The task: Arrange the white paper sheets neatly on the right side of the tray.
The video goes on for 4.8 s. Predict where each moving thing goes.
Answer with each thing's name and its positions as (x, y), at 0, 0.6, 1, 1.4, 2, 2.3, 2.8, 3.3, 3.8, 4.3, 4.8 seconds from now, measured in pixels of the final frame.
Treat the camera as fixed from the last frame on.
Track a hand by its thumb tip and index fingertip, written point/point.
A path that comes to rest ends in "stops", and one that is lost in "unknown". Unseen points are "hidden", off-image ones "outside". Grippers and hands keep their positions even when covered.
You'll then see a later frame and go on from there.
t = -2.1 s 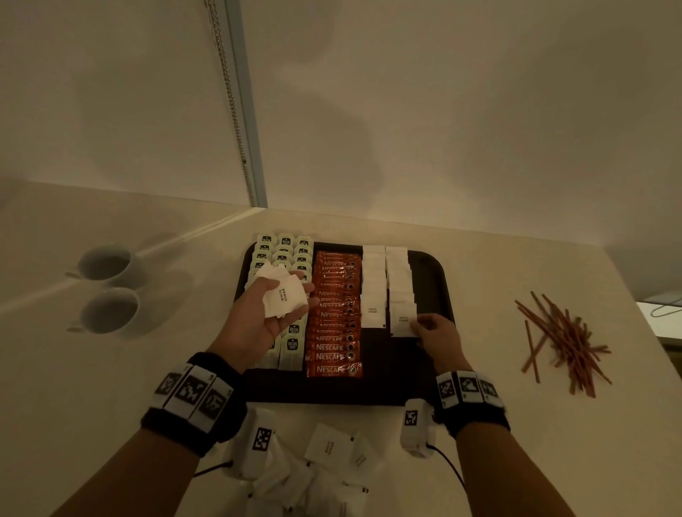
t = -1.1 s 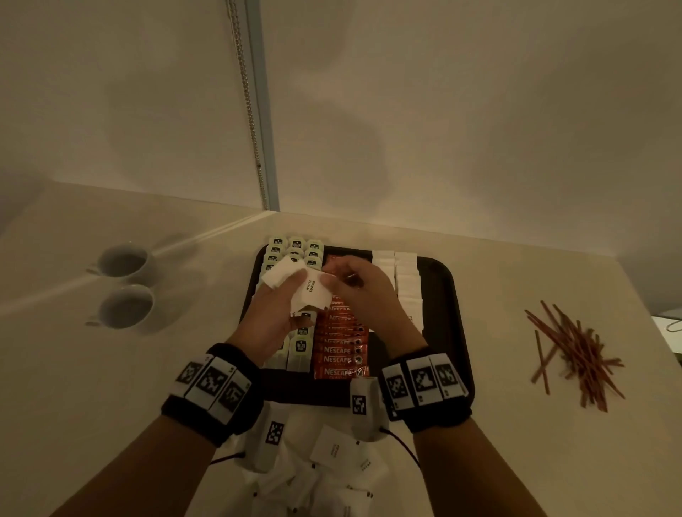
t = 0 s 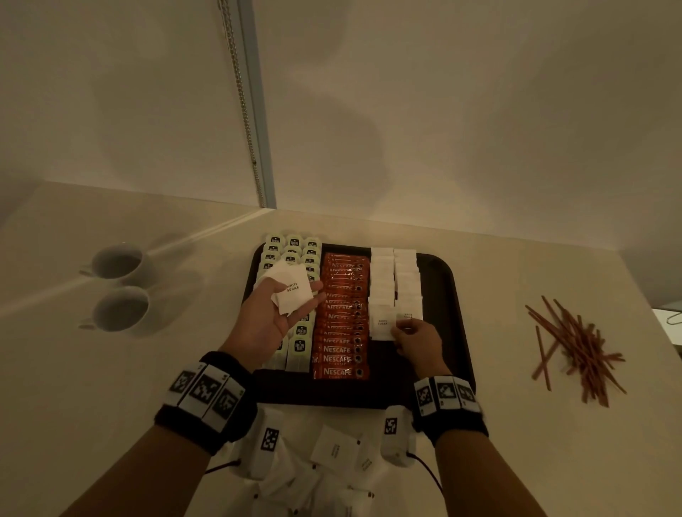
bunch of white sugar packets: (287, 286) (293, 285) (295, 286) (301, 283) (305, 284) (324, 287) (398, 323) (381, 330) stops
bunch of white sugar packets: (347, 466) (347, 466) (347, 466) (347, 466) (347, 466) (347, 466) (347, 466) (347, 466) (333, 493) (342, 482) (351, 450)
white sugar packet: hidden hidden (341, 274) (412, 317) stops
left hand: (287, 283)/(294, 267) (291, 281)/(299, 265) (302, 282)/(305, 266) (301, 283)/(308, 271) (300, 287)/(307, 272) (318, 288)/(323, 276) (224, 335)/(239, 330) (154, 393)/(171, 385) (102, 468)/(123, 459) (70, 510)/(94, 500) (109, 473)/(132, 465)
right hand: (393, 327)/(396, 322) (378, 306)/(385, 309) (345, 281)/(346, 282) (423, 322)/(424, 319) (410, 318)/(422, 318) (331, 289)/(332, 289) (408, 328)/(410, 321) (389, 329)/(396, 330) outside/(320, 430) (351, 499)/(347, 442) (362, 472)/(363, 430)

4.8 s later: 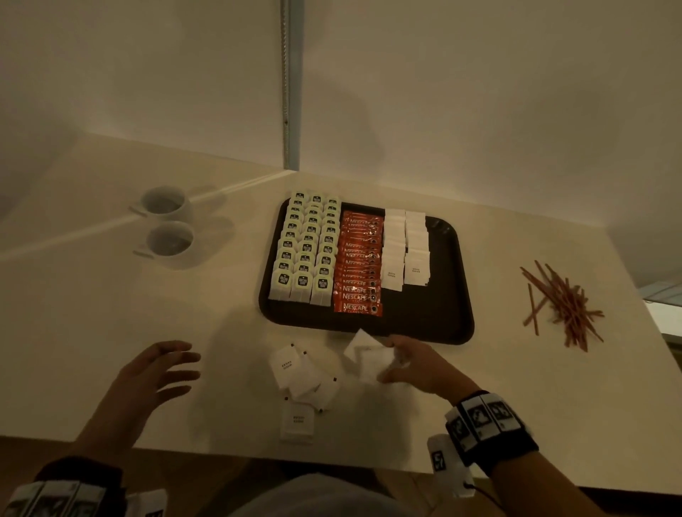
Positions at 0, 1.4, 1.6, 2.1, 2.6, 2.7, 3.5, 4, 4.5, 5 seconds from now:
bunch of white sugar packets: (371, 357) (356, 213) (349, 206) (344, 210) (338, 217) (339, 217) (342, 215) (344, 212) (339, 225) (328, 219)
white sugar packet: hidden hidden hidden (366, 218) (428, 263) (429, 274) (416, 276) stops
white sugar packet: hidden hidden hidden hidden hidden hidden hidden hidden (358, 230) (414, 251)
left hand: (176, 354)/(195, 349) (345, 200)/(363, 206) (338, 194)/(351, 195) (353, 212)/(354, 195) (328, 215)/(340, 207) (329, 217)/(338, 208) (334, 221)/(338, 209) (343, 214)/(343, 209) (346, 206)/(352, 215) (327, 224)/(327, 217)
right hand: (378, 379)/(378, 351) (352, 234)/(362, 199) (358, 227)/(366, 212) (379, 216)/(380, 216) (443, 266)/(440, 263) (441, 276)/(439, 274) (427, 280)/(432, 282) (340, 238)/(351, 206) (357, 229)/(355, 225) (421, 257)/(418, 253)

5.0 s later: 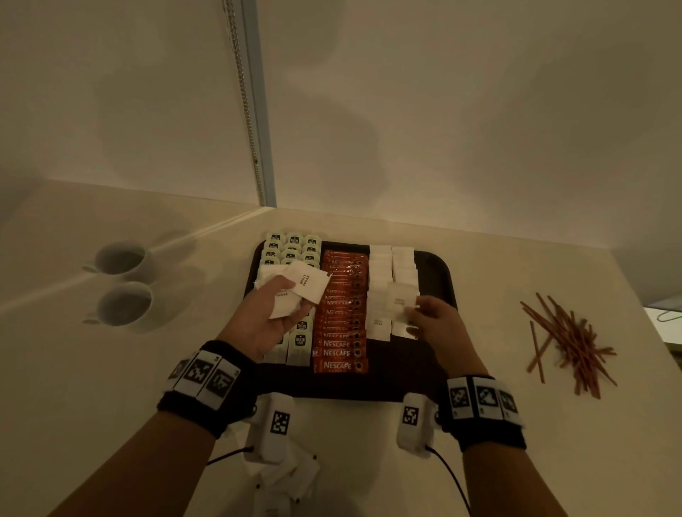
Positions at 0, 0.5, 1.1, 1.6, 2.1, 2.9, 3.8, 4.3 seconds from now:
white sugar packet: (400, 302) (382, 333) (380, 332) (379, 331) (379, 331) hidden hidden hidden
white sugar packet: hidden hidden (327, 298) (388, 301) (409, 332) hidden hidden hidden
white sugar packet: hidden hidden hidden hidden hidden (327, 288) (380, 341) (379, 339)
left hand: (297, 283)/(297, 275) (295, 287)/(293, 278) (322, 292)/(316, 277) (294, 281)/(306, 275) (290, 285)/(297, 275) (316, 286)/(318, 276) (279, 286)/(294, 274) (291, 290)/(303, 279)
right hand: (408, 309)/(404, 303) (389, 338)/(392, 331) (337, 283)/(335, 283) (400, 302)/(396, 295) (421, 331)/(422, 328) (337, 284)/(340, 286) (390, 343)/(391, 335) (389, 339)/(395, 337)

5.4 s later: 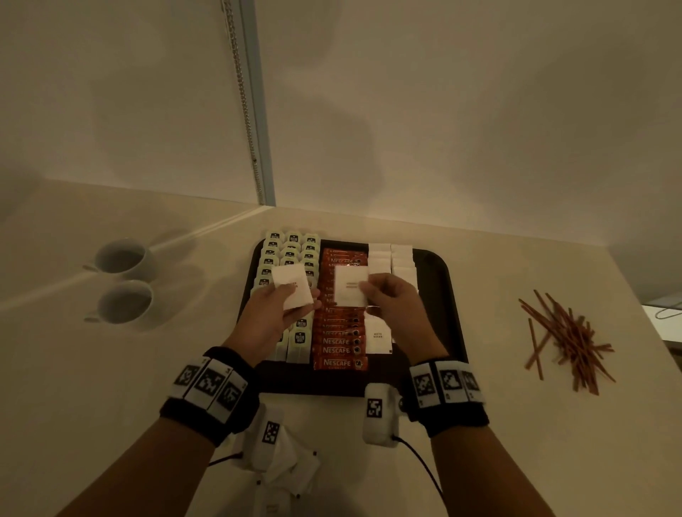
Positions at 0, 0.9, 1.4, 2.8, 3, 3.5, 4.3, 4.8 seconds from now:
bunch of white sugar packets: (292, 287) (299, 289) (323, 282) (379, 348) stops
bunch of white sugar packets: (287, 474) (287, 474) (287, 474) (287, 474) (287, 474) (275, 480) (273, 503) (282, 484)
white sugar packet: (351, 286) (406, 335) hidden hidden (404, 341) stops
left hand: (293, 283)/(301, 275) (292, 287)/(298, 278) (323, 284)/(327, 272) (99, 475)/(117, 468) (84, 494)/(103, 488) outside outside outside
right hand: (364, 286)/(362, 285) (417, 332)/(421, 331) (344, 285)/(346, 285) (382, 339)/(392, 338) (297, 416)/(307, 394) (307, 498)/(248, 455) outside/(270, 481) (287, 505)/(277, 472)

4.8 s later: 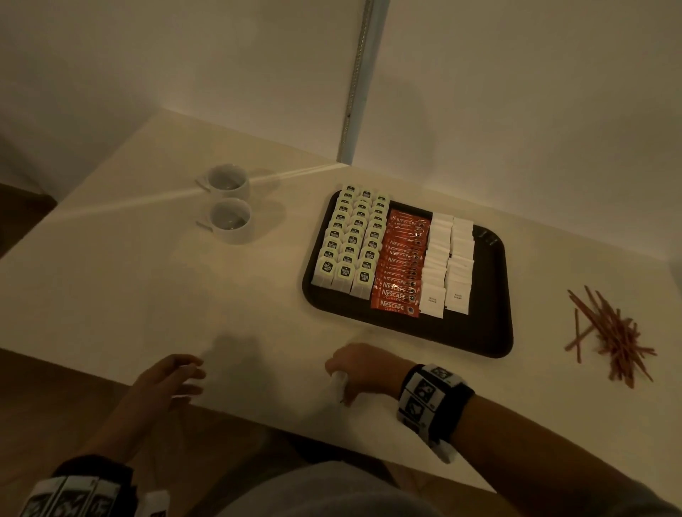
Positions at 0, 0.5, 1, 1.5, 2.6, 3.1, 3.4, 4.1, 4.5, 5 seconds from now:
bunch of white sugar packets: (339, 385) (361, 284) (407, 248) (403, 241) (383, 232) (387, 237) (393, 238) (393, 244) (394, 247) (383, 239)
white sugar packet: hidden hidden hidden (436, 224) (467, 291) (457, 305) (459, 301) hidden hidden hidden
white sugar packet: hidden hidden hidden hidden hidden hidden hidden (432, 223) (438, 222) (438, 304)
left hand: (191, 369)/(203, 369) (404, 253)/(409, 261) (409, 215)/(436, 230) (421, 229)/(425, 223) (381, 217)/(397, 209) (390, 227)/(395, 224) (402, 231)/(403, 223) (417, 236)/(413, 233) (410, 236)/(415, 235) (381, 229)/(401, 221)
right hand: (343, 400)/(335, 376) (359, 305)/(354, 277) (408, 246)/(414, 217) (448, 216)/(449, 220) (481, 296)/(480, 293) (469, 309)/(471, 306) (464, 280)/(471, 281) (424, 213)/(429, 198) (443, 236)/(443, 236) (446, 309)/(451, 304)

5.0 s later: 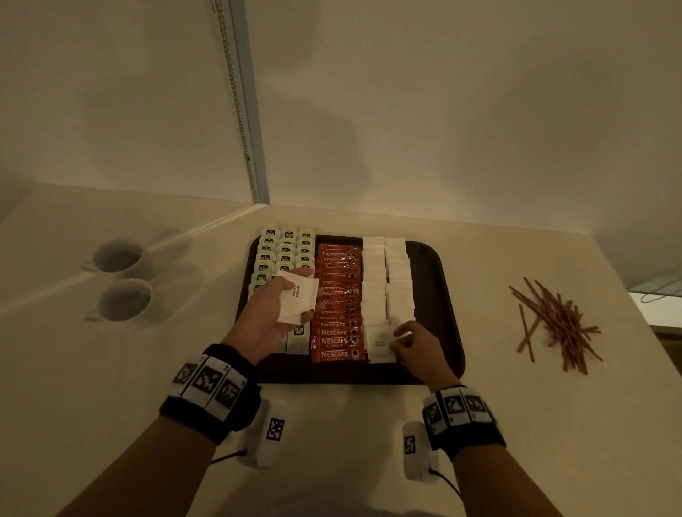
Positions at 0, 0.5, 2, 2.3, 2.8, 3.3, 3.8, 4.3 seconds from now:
bunch of white sugar packets: (297, 297) (296, 295) (301, 290) (303, 291) (301, 292) (288, 280) (278, 288) (281, 289)
white sugar packet: hidden hidden hidden hidden (330, 294) (317, 296) (391, 340) (379, 354)
left hand: (294, 286)/(313, 273) (294, 287)/(312, 273) (301, 279)/(313, 272) (305, 283)/(310, 275) (320, 281)/(320, 274) (309, 279)/(304, 266) (276, 274)/(289, 271) (278, 275)/(291, 273)
right hand: (392, 343)/(396, 336) (388, 341)/(394, 336) (417, 339)/(420, 337) (415, 342)/(421, 340) (335, 282)/(331, 274) (327, 298)/(326, 290) (401, 346)/(402, 340) (388, 356)/(394, 357)

